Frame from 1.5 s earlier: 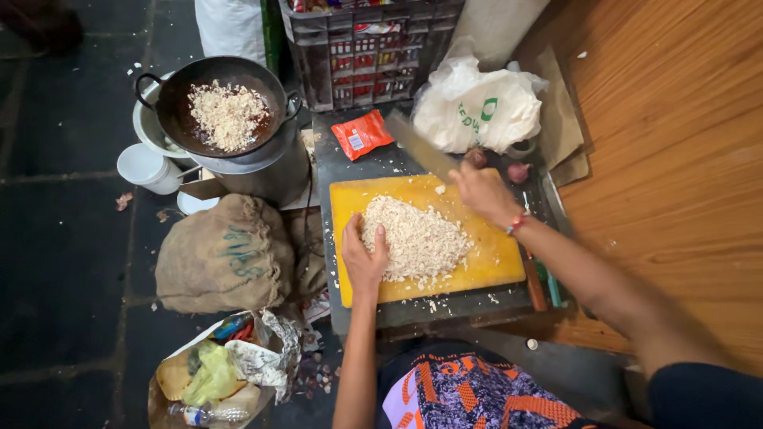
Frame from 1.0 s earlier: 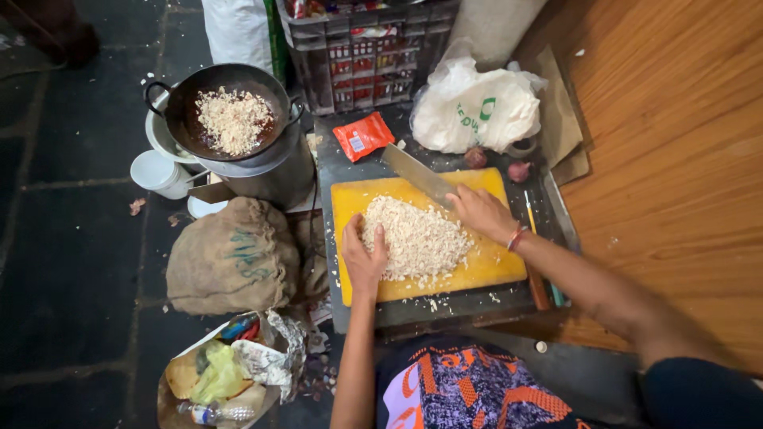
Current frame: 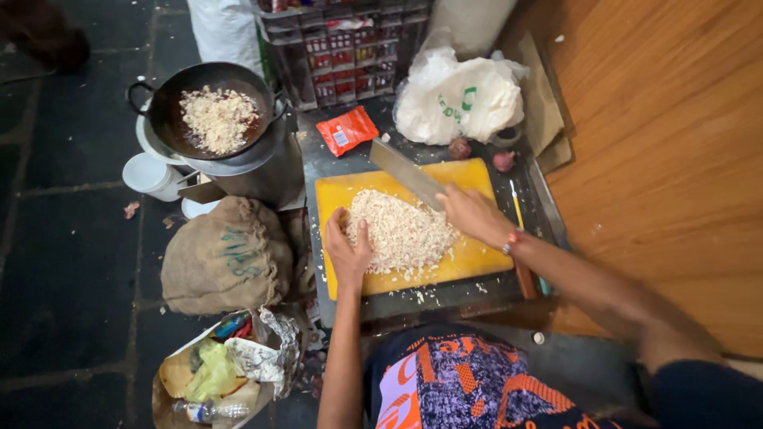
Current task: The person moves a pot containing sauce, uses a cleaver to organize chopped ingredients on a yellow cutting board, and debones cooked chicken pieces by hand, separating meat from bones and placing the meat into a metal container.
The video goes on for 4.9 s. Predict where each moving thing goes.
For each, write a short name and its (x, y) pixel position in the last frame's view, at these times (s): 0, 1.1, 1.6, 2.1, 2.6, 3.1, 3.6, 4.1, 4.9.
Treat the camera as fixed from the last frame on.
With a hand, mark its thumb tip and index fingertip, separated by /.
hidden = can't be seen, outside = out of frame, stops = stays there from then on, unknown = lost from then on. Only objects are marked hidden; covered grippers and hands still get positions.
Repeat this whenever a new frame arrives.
steel cleaver: (409, 175) (408, 199) (404, 202) (407, 179) (396, 211) (407, 197) (404, 178) (399, 204) (395, 209)
left hand: (362, 222)/(343, 209) (344, 229)/(324, 215) (351, 230)/(326, 212) (353, 227)/(321, 210) (348, 227)/(326, 209) (338, 232)/(315, 215) (337, 233)/(318, 215) (335, 232)/(327, 215) (334, 230)/(325, 213)
right hand: (442, 197)/(453, 197) (442, 217)/(455, 213) (441, 218)/(454, 215) (437, 216)/(446, 212) (431, 220)/(438, 213) (445, 212)/(459, 207) (442, 207)/(454, 205) (433, 216)/(443, 206) (435, 226)/(447, 220)

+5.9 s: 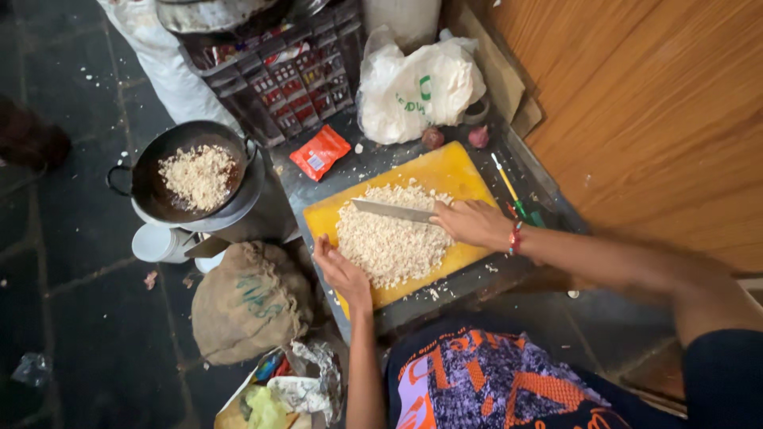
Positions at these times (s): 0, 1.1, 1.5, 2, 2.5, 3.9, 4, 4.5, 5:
steel cleaver: (396, 212) (410, 206) (457, 171) (401, 190) (427, 182) (541, 241) (525, 247) (410, 193) (408, 275)
pile of chopped pale ingredients: (393, 237) (393, 237) (393, 237) (396, 237) (389, 235) (405, 241) (410, 239) (394, 228) (394, 238)
left hand: (330, 250)/(320, 236) (334, 249)/(325, 234) (340, 245)/(320, 234) (339, 247)/(323, 235) (339, 245)/(322, 234) (377, 238)/(358, 219) (386, 238)/(360, 215) (367, 227)/(351, 211) (359, 221)/(360, 205)
right hand: (433, 217)/(445, 209) (449, 216)/(461, 210) (482, 175)/(500, 186) (431, 201)/(450, 208) (460, 193)/(481, 209) (545, 272)/(555, 287) (532, 280)/(538, 292) (439, 231)/(452, 236) (454, 267)/(456, 260)

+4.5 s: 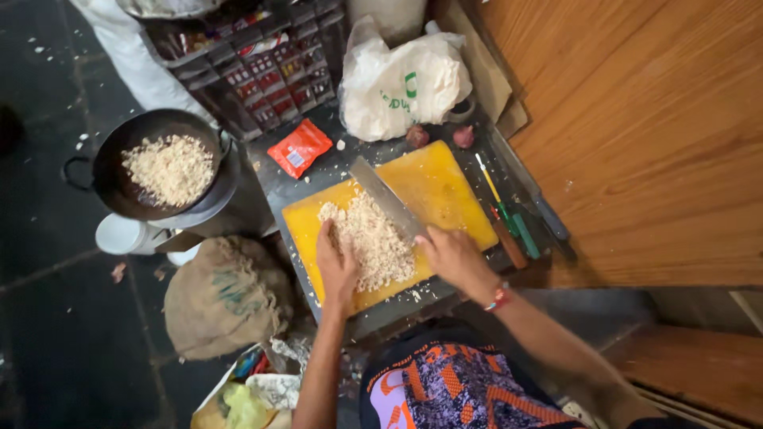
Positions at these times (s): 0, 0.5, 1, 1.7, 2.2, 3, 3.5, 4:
steel cleaver: (389, 201) (391, 286) (416, 251) (361, 217) (360, 255) (367, 250) (375, 238) (373, 212)
pile of chopped pale ingredients: (373, 241) (375, 250) (396, 230) (387, 237) stops
left hand: (346, 239)/(329, 222) (337, 232)/(337, 215) (346, 209)/(364, 204) (326, 278)/(306, 262) (325, 283)/(304, 268) (329, 279)/(314, 265) (340, 262)/(315, 253) (352, 246)/(326, 235)
right hand: (420, 240)/(434, 244) (438, 275)/(439, 268) (462, 257)/(468, 252) (406, 256)/(415, 252) (400, 274)/(407, 268) (410, 267)/(414, 260) (413, 256)/(419, 250) (418, 248)/(421, 242)

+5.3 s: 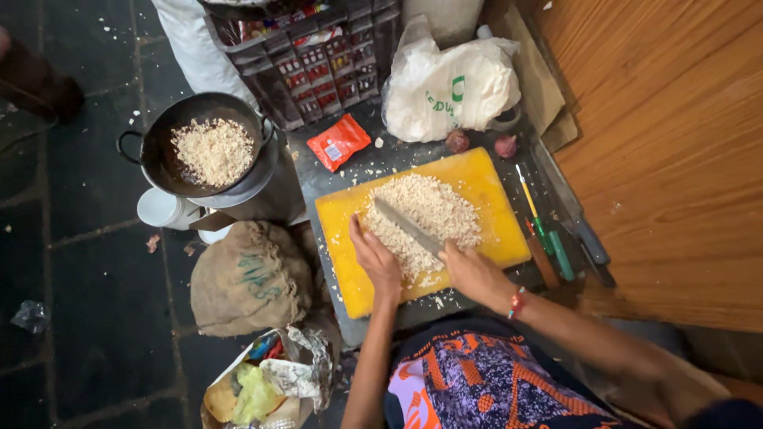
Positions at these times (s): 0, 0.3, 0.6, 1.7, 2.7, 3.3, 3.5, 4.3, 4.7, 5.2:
steel cleaver: (409, 229) (430, 210) (420, 220) (280, 180) (506, 221) (446, 178) (426, 221) (449, 232) (423, 223) (422, 218)
pile of chopped pale ingredients: (423, 222) (423, 222) (424, 208) (414, 210) (414, 210) (442, 212) (427, 244) (428, 233) (413, 221) (421, 214)
left hand: (369, 229)/(354, 213) (368, 231)/(351, 215) (389, 222)/(371, 206) (235, 163)/(253, 165) (355, 255)/(344, 241) (409, 191)/(398, 172) (365, 204)/(365, 189) (432, 232)/(397, 213) (394, 220)/(388, 207) (388, 219)/(391, 203)
right hand: (444, 250)/(452, 250) (460, 237)/(470, 240) (439, 249)/(446, 254) (299, 201)/(310, 212) (518, 265)/(519, 269) (476, 211)/(484, 206) (478, 232)/(476, 223) (452, 272)/(450, 275) (432, 267)/(427, 267) (434, 264)/(435, 271)

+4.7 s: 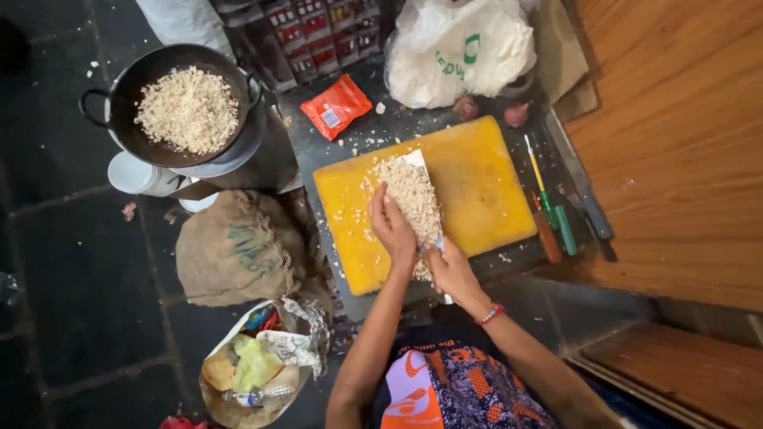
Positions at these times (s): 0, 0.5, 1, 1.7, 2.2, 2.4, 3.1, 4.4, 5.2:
steel cleaver: (421, 203) (414, 201) (398, 211) (172, 146) (331, 174) (480, 211) (455, 212) (450, 217) (405, 241)
pile of chopped pale ingredients: (409, 199) (418, 192) (415, 195) (198, 121) (200, 109) stops
left hand: (390, 199)/(384, 185) (384, 198)/(387, 180) (367, 197)/(373, 180) (148, 115)/(166, 119) (199, 212)/(210, 204) (268, 270)/(277, 264) (397, 246)/(375, 228) (417, 260)/(366, 259) (400, 239)/(377, 218)
right hand: (428, 248)/(424, 248) (431, 245)/(432, 252) (420, 243)/(426, 254) (190, 132)/(193, 131) (407, 209)/(400, 210) (507, 262)/(505, 260) (481, 256)/(486, 267) (485, 212)/(489, 205) (412, 290)/(414, 293)

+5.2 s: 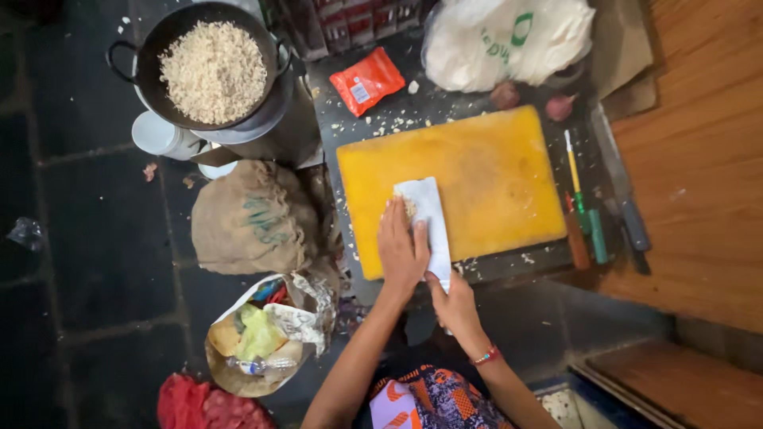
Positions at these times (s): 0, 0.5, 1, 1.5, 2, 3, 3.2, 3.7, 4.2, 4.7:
steel cleaver: (427, 229) (376, 224) (230, 110) (436, 183) (537, 204) (533, 193) stops
left hand: (421, 226)/(399, 202) (306, 219)/(326, 193) (267, 289)/(285, 265) (295, 270)/(313, 265) (421, 235)/(436, 248) (440, 254)/(440, 247) (446, 248)/(447, 245) (444, 253)/(451, 253) (352, 234)/(370, 229) (267, 227)/(281, 216)
right hand: (431, 279)/(432, 281) (396, 262)/(403, 269) (242, 104)/(250, 109) (486, 231)/(478, 228) (548, 247)/(550, 263) (488, 257)/(489, 240) (482, 257)/(481, 240) (465, 268)/(463, 262) (390, 220)/(389, 209) (450, 137)/(448, 134)

